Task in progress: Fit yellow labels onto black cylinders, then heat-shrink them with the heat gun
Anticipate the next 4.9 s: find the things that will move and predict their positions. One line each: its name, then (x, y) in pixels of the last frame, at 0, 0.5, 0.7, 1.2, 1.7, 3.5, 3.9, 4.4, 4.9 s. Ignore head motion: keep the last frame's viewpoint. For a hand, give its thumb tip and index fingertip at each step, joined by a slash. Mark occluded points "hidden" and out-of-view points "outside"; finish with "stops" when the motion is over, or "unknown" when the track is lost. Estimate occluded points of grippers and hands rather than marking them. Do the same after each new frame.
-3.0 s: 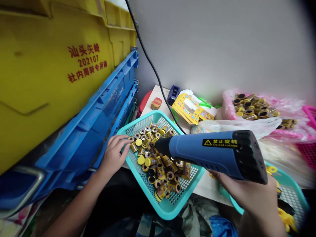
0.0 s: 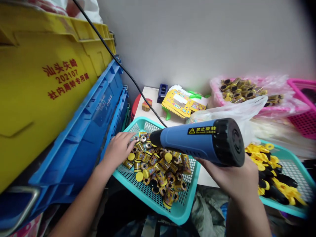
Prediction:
blue and black heat gun: (197, 141) (202, 133) (210, 136) (232, 143) (205, 141) (220, 157) (219, 146) (218, 143) (226, 151)
teal plastic basket: (156, 169) (154, 168) (158, 164) (159, 161) stops
pile of yellow-labelled black cylinders: (157, 167) (157, 167) (157, 167) (161, 162) (158, 163) (159, 161) (157, 157) (154, 157) (154, 157)
left hand: (135, 141)/(136, 135) (118, 146)/(118, 140) (116, 164)/(113, 154) (154, 162)/(153, 153) (124, 156)/(126, 149) (151, 166)/(152, 153) (136, 156)/(138, 148) (115, 154)/(116, 149) (115, 153)/(116, 146)
right hand: (201, 156)/(214, 166) (203, 150)/(220, 159) unknown

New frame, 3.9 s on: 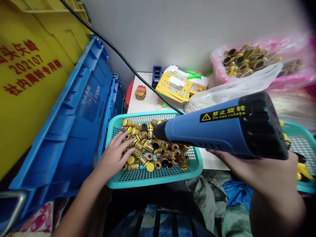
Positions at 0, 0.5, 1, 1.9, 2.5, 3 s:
blue and black heat gun: (220, 128) (218, 126) (228, 134) (250, 133) (223, 129) (220, 136)
left hand: (131, 148)/(134, 140) (108, 148)/(110, 144) (109, 147)/(111, 140) (145, 136)/(149, 130) (117, 141)/(117, 136) (112, 142)/(109, 134)
right hand: (217, 147)/(234, 158) (210, 147)/(227, 151) (216, 156)/(225, 155) (234, 153)/(249, 153) (217, 149)/(232, 153) (217, 154)/(233, 163)

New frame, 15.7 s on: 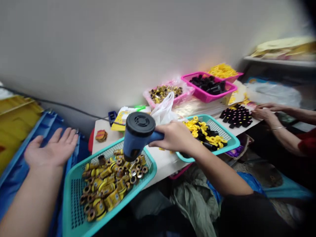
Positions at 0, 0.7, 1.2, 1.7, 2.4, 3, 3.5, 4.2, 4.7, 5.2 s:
blue and black heat gun: (137, 136) (142, 143) (144, 139) (145, 141) (147, 133) (119, 134) (135, 132) (154, 129) (140, 135) (105, 140)
teal plastic basket: (109, 184) (109, 184) (109, 184) (109, 184) (109, 184) (109, 184) (109, 184) (109, 184) (122, 173) (123, 173)
pile of yellow-labelled black cylinders: (111, 182) (113, 179) hidden hidden (134, 170) (134, 170) (132, 171) (125, 173) stops
left hand: (45, 134)/(67, 128) (122, 184)/(124, 169) unknown
right hand: (150, 147)/(154, 136) (152, 149)/(155, 141) (152, 147)/(156, 142) (153, 148)/(159, 144) (153, 141)/(161, 140) (122, 144)/(134, 136) unknown

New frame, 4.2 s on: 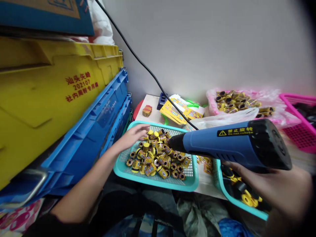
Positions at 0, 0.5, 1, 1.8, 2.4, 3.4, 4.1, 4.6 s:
blue and black heat gun: (230, 144) (209, 140) (176, 124) (156, 118) (153, 122) (212, 150) (195, 135) (208, 142)
left hand: (148, 132)/(150, 126) (123, 152)/(121, 146) (123, 151)/(124, 145) (124, 154)/(124, 147) (123, 154)/(124, 147) (136, 147)/(139, 150) (146, 176)/(151, 165) (142, 153)/(140, 155)
right hand: (230, 162)/(245, 164) (213, 157)/(226, 161) (181, 141)/(193, 140) (158, 134)/(173, 132) (158, 136)/(171, 133) (222, 168)/(227, 172) (194, 152)/(209, 156) (204, 159)/(220, 162)

